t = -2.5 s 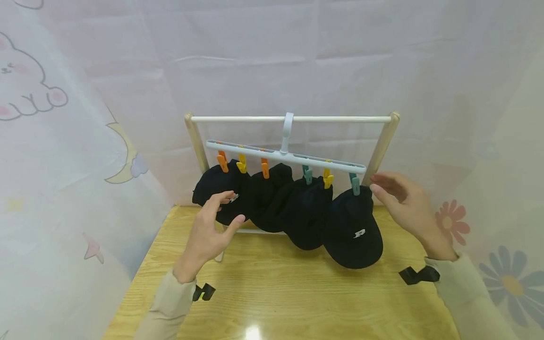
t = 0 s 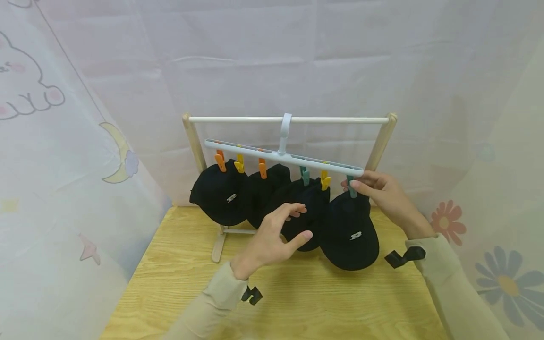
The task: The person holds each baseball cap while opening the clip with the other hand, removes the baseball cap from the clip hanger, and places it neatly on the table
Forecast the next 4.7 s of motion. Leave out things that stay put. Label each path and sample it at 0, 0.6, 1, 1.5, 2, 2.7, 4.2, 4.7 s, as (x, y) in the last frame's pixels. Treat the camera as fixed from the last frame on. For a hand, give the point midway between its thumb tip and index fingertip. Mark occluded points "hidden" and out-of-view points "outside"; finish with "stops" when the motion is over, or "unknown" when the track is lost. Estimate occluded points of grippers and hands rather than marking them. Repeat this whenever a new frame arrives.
left hand: (314, 222) (330, 227) (332, 222) (335, 219) (341, 217) (349, 212) stops

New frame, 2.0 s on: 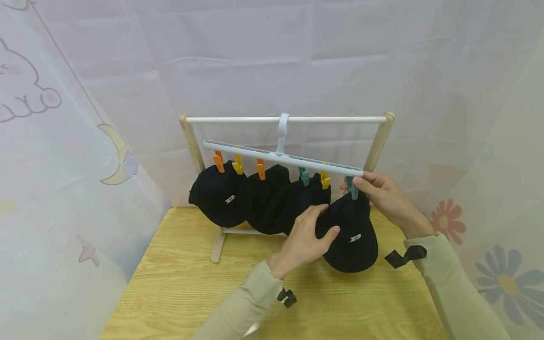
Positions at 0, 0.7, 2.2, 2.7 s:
left hand: (340, 217) (348, 211) stops

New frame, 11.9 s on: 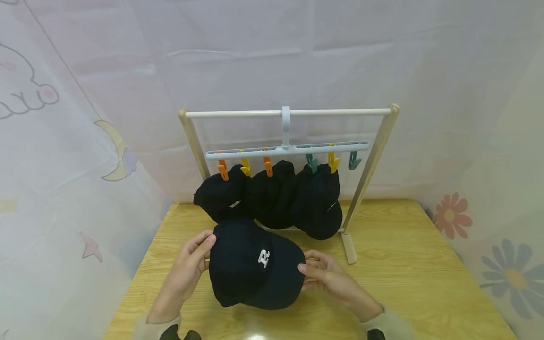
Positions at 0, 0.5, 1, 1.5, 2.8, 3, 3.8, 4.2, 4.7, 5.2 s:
black baseball cap with white logo: (255, 264) (246, 265) (243, 268) (239, 269) stops
left hand: (223, 240) (218, 240) (216, 244) (213, 247) (209, 251) (209, 251) (208, 251) (209, 250) (208, 251) (203, 247)
right hand: (304, 268) (295, 270) (287, 274) (283, 278) (276, 278) (276, 279) (275, 280) (276, 278) (279, 277) (280, 275)

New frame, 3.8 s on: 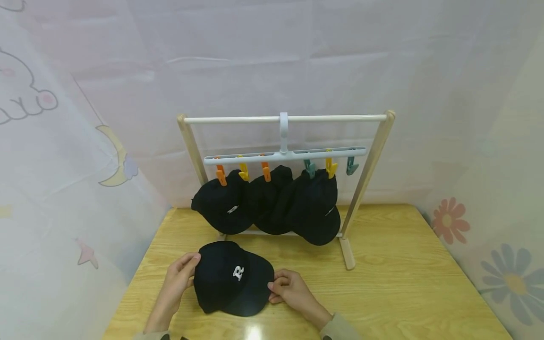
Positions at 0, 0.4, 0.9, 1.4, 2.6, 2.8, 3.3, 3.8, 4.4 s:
left hand: (206, 256) (206, 256) (206, 257) (201, 252) (236, 236) (241, 234) (253, 229) (269, 226) (288, 220)
right hand: (273, 285) (274, 284) (277, 283) (278, 280) (302, 249) (305, 245) (314, 235) (332, 216) (342, 196)

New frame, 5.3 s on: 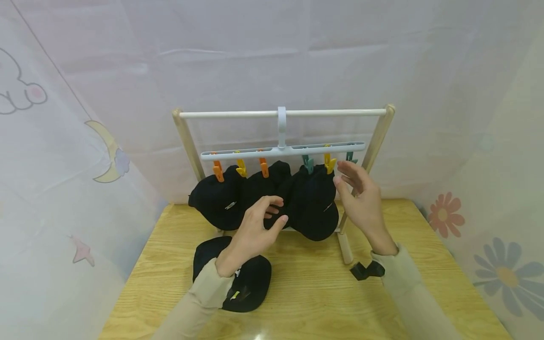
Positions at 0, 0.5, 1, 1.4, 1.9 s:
left hand: (291, 211) (295, 208) (300, 204) (304, 200) (306, 199)
right hand: (344, 171) (342, 163) (339, 156) stops

